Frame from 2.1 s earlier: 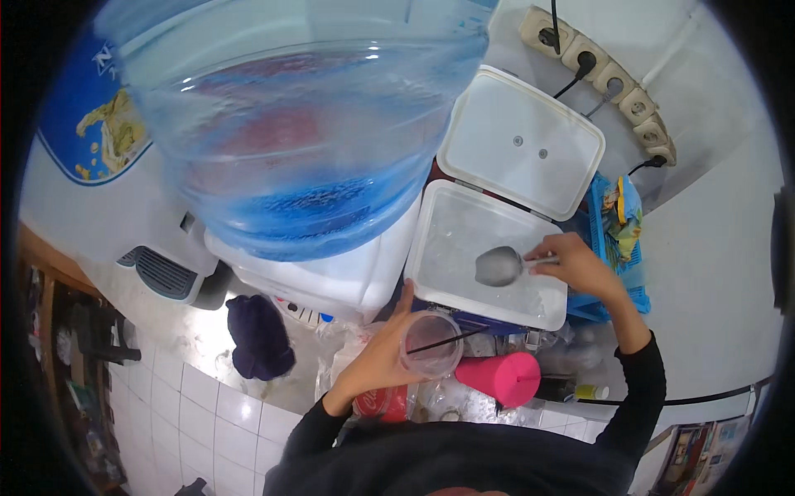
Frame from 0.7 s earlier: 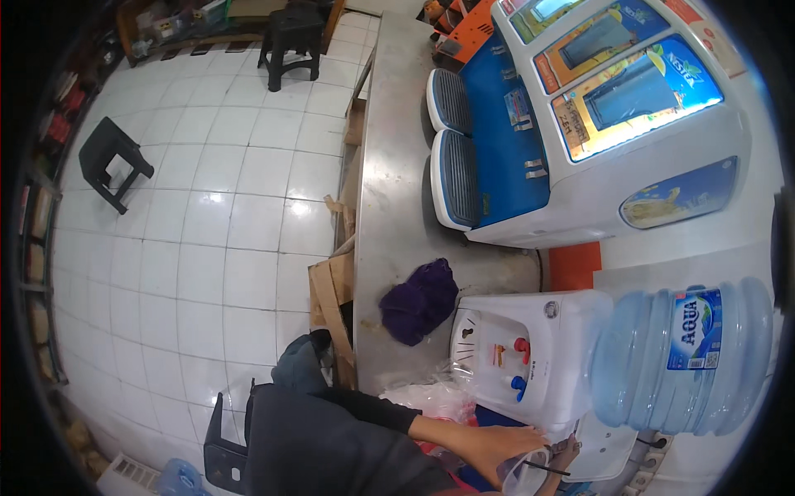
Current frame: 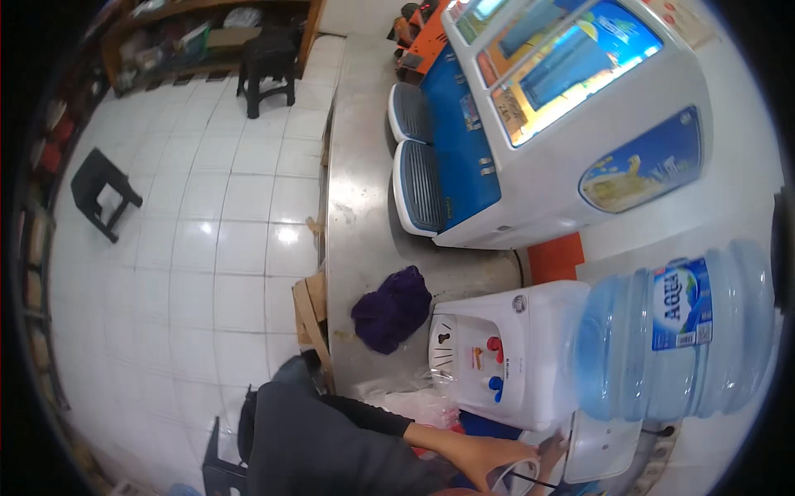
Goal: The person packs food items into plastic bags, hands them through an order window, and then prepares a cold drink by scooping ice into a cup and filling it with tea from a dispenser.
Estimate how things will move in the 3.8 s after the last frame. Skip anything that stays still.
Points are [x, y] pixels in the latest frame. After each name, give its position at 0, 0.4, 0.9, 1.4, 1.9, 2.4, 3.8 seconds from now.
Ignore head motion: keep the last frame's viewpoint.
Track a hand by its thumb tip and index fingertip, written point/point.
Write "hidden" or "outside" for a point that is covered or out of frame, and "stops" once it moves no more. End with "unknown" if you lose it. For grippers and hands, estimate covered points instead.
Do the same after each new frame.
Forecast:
clear plastic cup with black straw: [515, 479] [497, 486] outside [476, 476] [492, 466] stops
metal ice scoop: hidden [541, 446] [540, 453] [527, 457] [541, 464] [523, 454] [517, 440]
left hand: outside/[535, 460] outside/[523, 464] outside/[505, 489] [453, 493]/[496, 465] [475, 484]/[506, 455] stops
right hand: [571, 429]/[576, 426] [571, 431]/[564, 436] [577, 442]/[569, 444] [534, 459]/[539, 464] [537, 477]/[544, 482] [523, 465]/[521, 471] [525, 454]/[522, 460]

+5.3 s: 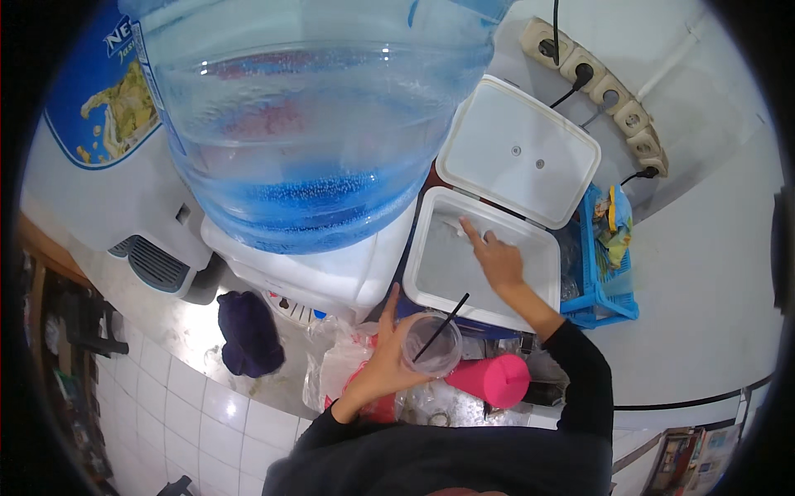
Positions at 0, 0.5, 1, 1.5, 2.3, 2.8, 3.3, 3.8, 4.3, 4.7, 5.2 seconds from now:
clear plastic cup with black straw: [431, 345] [429, 344] [432, 345] [427, 345] [434, 340] [435, 343] [421, 339] [417, 340] stops
metal ice scoop: [460, 229] [468, 251] [458, 257] [459, 271] [459, 267] [466, 290] [486, 241] [497, 255] [501, 254] [508, 254] [509, 258]
left hand: [442, 371]/[429, 312] [439, 374]/[431, 316] [438, 375]/[434, 317] [435, 376]/[428, 316] [441, 368]/[433, 309] [445, 375]/[432, 313] [430, 372]/[423, 310] [426, 372]/[417, 312] [430, 369]/[420, 312] [426, 372]/[415, 311] [424, 374]/[415, 314]
right hand: [481, 247]/[465, 221] [487, 265]/[480, 236] [478, 268]/[468, 240] [486, 269]/[465, 252] [479, 268]/[457, 259] [522, 299]/[488, 264] [508, 268]/[493, 238] [512, 273]/[510, 244] [516, 272]/[511, 243] [521, 278]/[517, 249] [531, 275]/[525, 249]

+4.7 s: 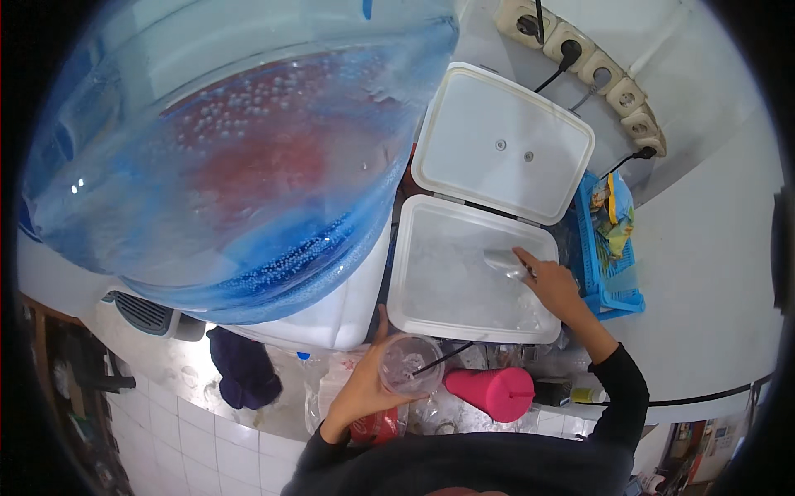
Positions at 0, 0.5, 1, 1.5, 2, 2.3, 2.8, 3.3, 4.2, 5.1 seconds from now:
clear plastic cup with black straw: [410, 367] [412, 367] [417, 365] [425, 363] [425, 361] [442, 363] [438, 363] [308, 464] outside [79, 326]
metal ice scoop: [504, 262] [506, 266] [456, 278] [464, 286] [451, 285] [492, 286] [539, 312] [523, 368] hidden hidden
blue cooler's hinged lid, white inside: [504, 144] [504, 144] [504, 144] [504, 144] [504, 144] [504, 144] [504, 144] [506, 134] [448, 336] [448, 336]
left hand: [425, 397]/[408, 335] [423, 399]/[409, 338] [432, 387]/[410, 332] [437, 386]/[416, 333] [438, 387]/[418, 332] [451, 392]/[438, 331] [461, 405]/[458, 327] outside/[275, 401] outside/[168, 482] [100, 389]/[82, 363]
right hand: [521, 282]/[515, 251] [531, 278]/[523, 250] [478, 283]/[461, 273] [495, 280]/[469, 266] [465, 278]/[444, 273] [508, 265]/[485, 264] [544, 248]/[519, 224] [515, 78]/[529, 54] [249, 486]/[220, 460] [88, 344]/[76, 315]

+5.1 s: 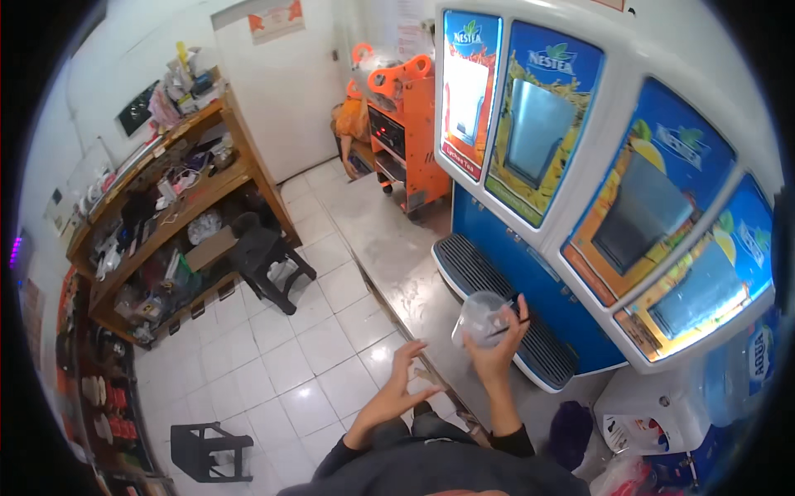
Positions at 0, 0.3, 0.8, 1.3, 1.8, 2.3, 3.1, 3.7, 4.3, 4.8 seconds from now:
clear plastic cup with black straw: [482, 319] [507, 258] [507, 254] [505, 261] [504, 257] [502, 254] [482, 319] [600, 439] [634, 443] [632, 442]
left hand: [442, 393]/[423, 344] [399, 323]/[400, 296] [477, 268]/[489, 237] [500, 286]/[506, 247] [470, 297]/[481, 267] [459, 295]/[469, 269] [479, 343]/[487, 301] [589, 459]/[616, 426] [632, 455]/[641, 432] [629, 456]/[644, 435]
right hand: [466, 340]/[505, 313] [493, 264]/[532, 256] [500, 254]/[542, 249] [499, 253]/[542, 252] [501, 255]/[538, 252] [503, 252]/[539, 245] [458, 324]/[492, 322] [627, 489]/[630, 485] [659, 454]/[660, 448] [656, 453]/[660, 447]

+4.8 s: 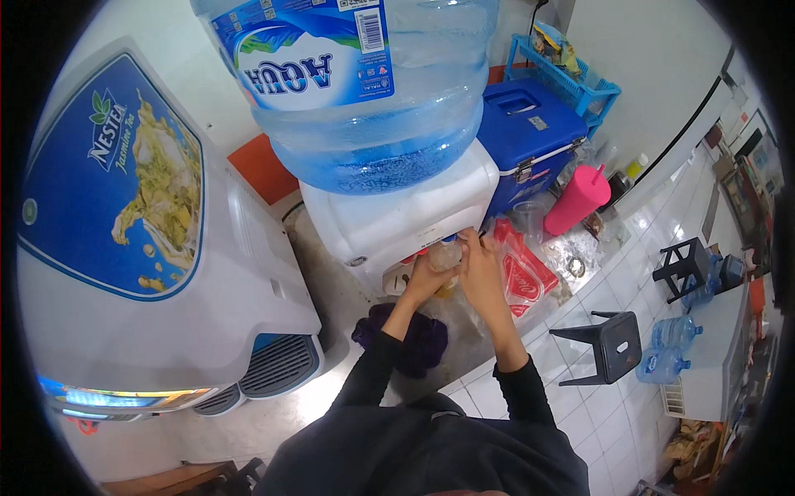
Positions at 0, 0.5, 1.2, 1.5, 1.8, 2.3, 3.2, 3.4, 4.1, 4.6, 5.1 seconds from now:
clear plastic cup with black straw: [443, 260] [443, 260] [443, 259] [439, 255] [452, 272] [377, 421] hidden hidden hidden hidden hidden
left hand: [461, 271]/[445, 236] [460, 271]/[448, 242] [462, 268]/[436, 235] [462, 262]/[434, 230] [467, 292]/[444, 252] [403, 449]/[362, 395] unknown
right hand: [468, 245]/[464, 234] [467, 257]/[463, 237] [466, 259]/[461, 234] [460, 266]/[458, 236] [485, 291]/[501, 274] [383, 465]/[390, 458] outside outside outside outside outside

